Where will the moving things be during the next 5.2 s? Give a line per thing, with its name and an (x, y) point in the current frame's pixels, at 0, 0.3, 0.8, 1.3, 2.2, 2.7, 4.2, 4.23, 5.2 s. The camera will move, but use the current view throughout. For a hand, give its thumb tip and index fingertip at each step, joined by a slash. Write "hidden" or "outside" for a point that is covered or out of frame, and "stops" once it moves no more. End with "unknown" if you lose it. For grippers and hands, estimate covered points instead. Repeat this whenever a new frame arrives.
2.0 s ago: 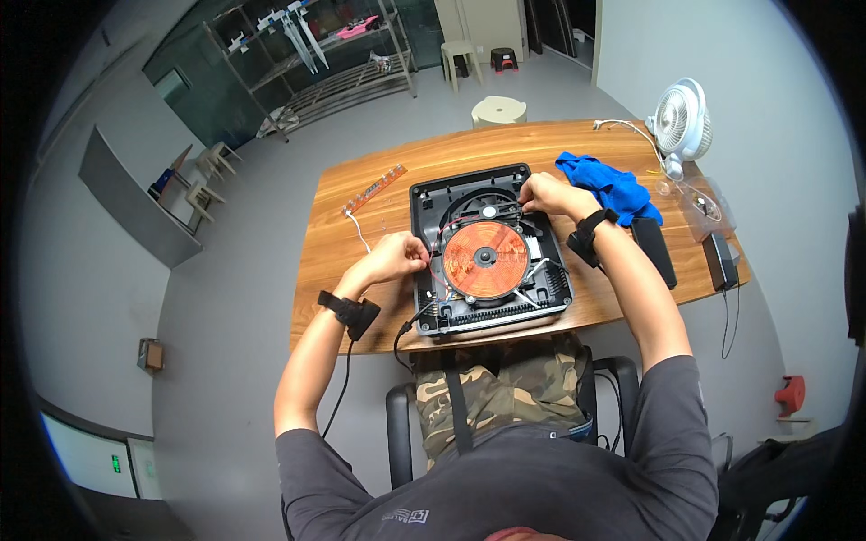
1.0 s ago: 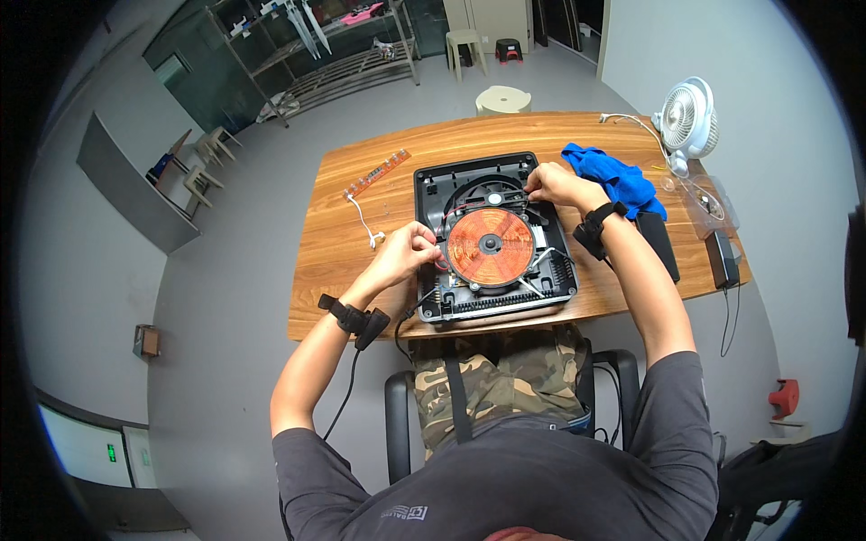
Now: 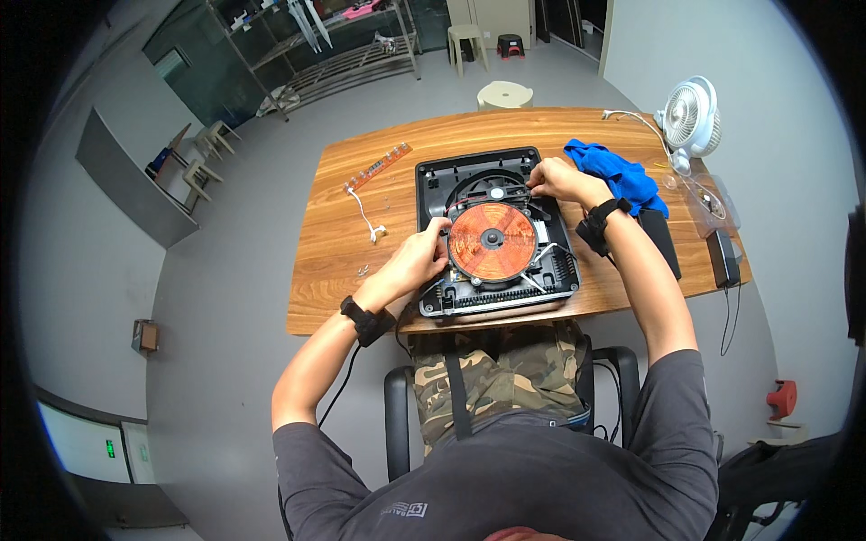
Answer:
screwdriver with stars-and-stripes handle: hidden hidden hidden hidden hidden hidden (582, 186) (578, 184) (522, 197)
left hand: (445, 259)/(449, 226) (444, 260)/(452, 208) (446, 259)/(451, 206) (444, 259)/(452, 200) (446, 260)/(460, 216) (448, 262)/(458, 231) (360, 223)/(364, 216) (362, 221)/(366, 214) (385, 206)/(384, 209)
right hand: (534, 195)/(532, 186) (533, 195)/(532, 186) (534, 196)/(532, 186) (534, 195)/(531, 187) (532, 195)/(531, 185) (531, 195)/(529, 185) (583, 195)/(591, 190) (580, 193)/(587, 188) (531, 209)/(530, 193)

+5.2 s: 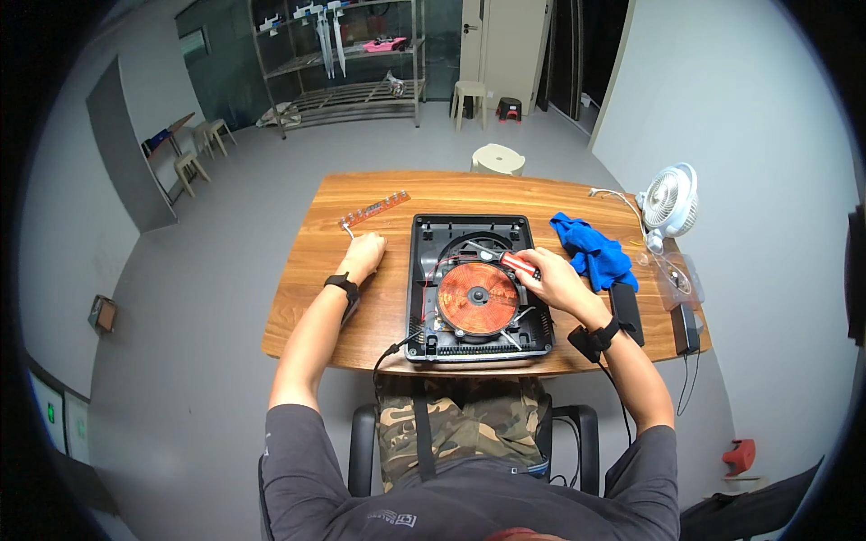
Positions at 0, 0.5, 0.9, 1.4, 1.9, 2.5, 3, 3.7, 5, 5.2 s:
screwdriver with stars-and-stripes handle: (511, 261) (496, 268) (497, 267) (498, 269) (510, 270) (526, 238) (539, 223) (535, 217) (529, 222) (528, 222)
small metal screw: hidden (439, 255) (439, 254) (442, 258) (453, 265) (470, 262) (499, 262) hidden hidden hidden
left hand: (376, 248)/(375, 250) (434, 257)/(438, 252) (433, 256)/(437, 252) (435, 259)/(439, 254) (447, 268)/(451, 263) (469, 267)/(471, 260) (501, 267)/(501, 255) (464, 268)/(470, 261) stops
right hand: (518, 273)/(519, 259) (505, 282)/(501, 262) (507, 283)/(500, 260) (507, 284)/(500, 261) (520, 282)/(517, 264) (547, 225)/(544, 222) (547, 202)/(551, 203) (525, 208)/(538, 203) (518, 213)/(531, 199) (518, 211)/(531, 205)

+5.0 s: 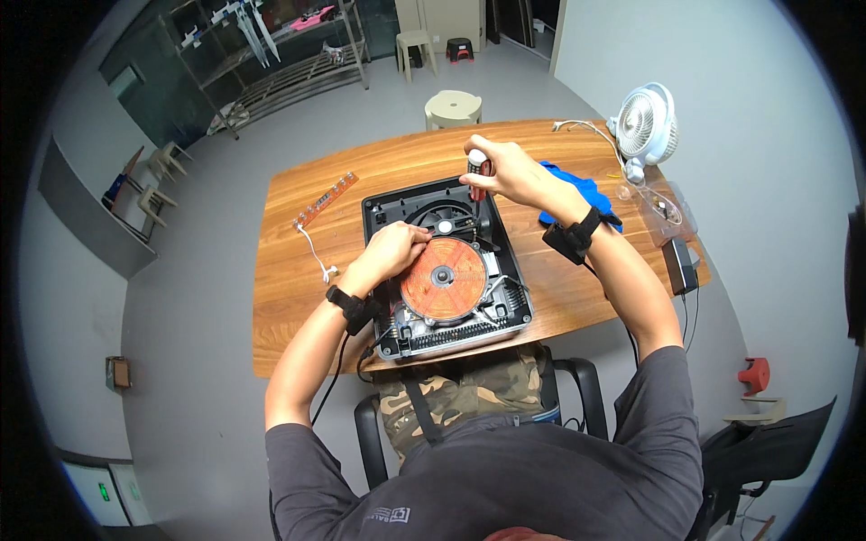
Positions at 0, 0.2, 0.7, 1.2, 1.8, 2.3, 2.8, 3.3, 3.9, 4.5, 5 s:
right hand: (462, 179)/(475, 158) (462, 177)/(477, 165) (465, 163)/(484, 156) (462, 157)/(482, 151) (464, 163)/(488, 155) (469, 172)/(483, 153) (471, 169)/(474, 153) (468, 167)/(480, 153) (470, 170)/(481, 154) (473, 173)/(483, 152) (464, 175)/(478, 157)

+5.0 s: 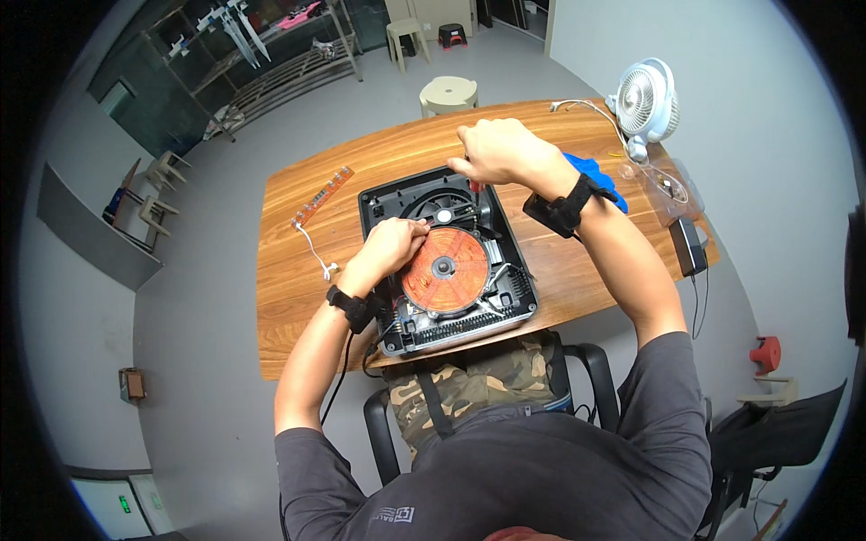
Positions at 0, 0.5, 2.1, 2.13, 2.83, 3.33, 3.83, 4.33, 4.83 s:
left hand: (423, 237)/(426, 231) (423, 237)/(425, 230) (424, 238)/(426, 229) (424, 238)/(426, 229) (381, 231)/(386, 220) (330, 233)/(329, 230) (332, 230)/(333, 235) (337, 234)/(335, 232) (377, 243)/(376, 235)
right hand: (461, 162)/(474, 143) (469, 153)/(487, 141) (475, 163)/(490, 151) (474, 163)/(488, 151) (471, 162)/(491, 153) (471, 162)/(486, 155) (476, 160)/(493, 156) (471, 163)/(489, 151) (468, 169)/(486, 160)

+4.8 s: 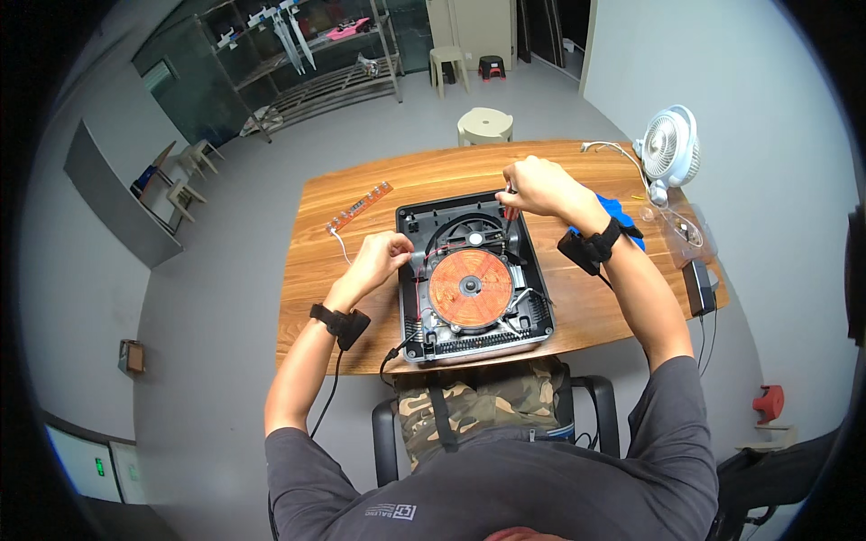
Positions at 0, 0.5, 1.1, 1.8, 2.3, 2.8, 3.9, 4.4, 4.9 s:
screwdriver with stars-and-stripes handle: (510, 211) (477, 200) (462, 206) (465, 210) (468, 212) (463, 208) (448, 214) (441, 212) (438, 216)
small metal screw: (411, 253) (417, 249) (420, 235) (422, 236) (430, 243) hidden hidden hidden hidden
left hand: (409, 256)/(409, 249) (411, 251)/(414, 247) (416, 238)/(421, 235) (414, 237)/(422, 234) (423, 244)/(431, 243) (435, 266)/(435, 251) stops
right hand: (503, 198)/(520, 191) (479, 190)/(491, 179) (478, 196)/(480, 185) (481, 199)/(484, 189) (481, 201)/(485, 194) (468, 204)/(475, 186) (445, 211)/(455, 194) (431, 198)/(454, 204) (423, 197)/(434, 185)

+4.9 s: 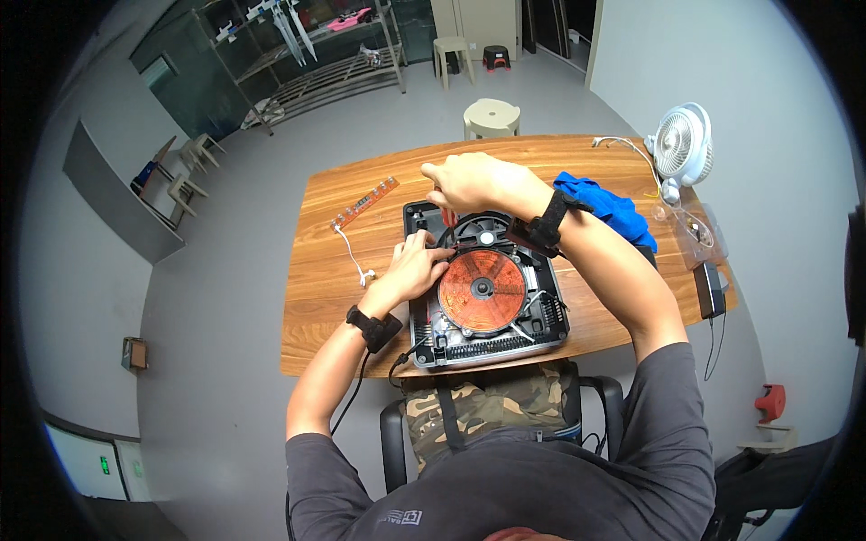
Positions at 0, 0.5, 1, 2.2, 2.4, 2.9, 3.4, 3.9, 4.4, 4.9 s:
left hand: (446, 266)/(450, 252) (447, 266)/(450, 252) (446, 266)/(450, 252) (446, 266)/(450, 252) (446, 265)/(449, 253) (445, 267)/(450, 254) (446, 266)/(449, 253) (444, 235)/(437, 222) (457, 217)/(449, 201) (453, 215)/(446, 198)
right hand: (434, 195)/(445, 182) (438, 194)/(456, 187) (438, 199)/(444, 184) (433, 198)/(447, 178) (429, 201)/(444, 178) (430, 199)/(454, 190) (433, 201)/(445, 186) (428, 195)/(459, 191) (444, 204)/(452, 182) (437, 207)/(446, 183)

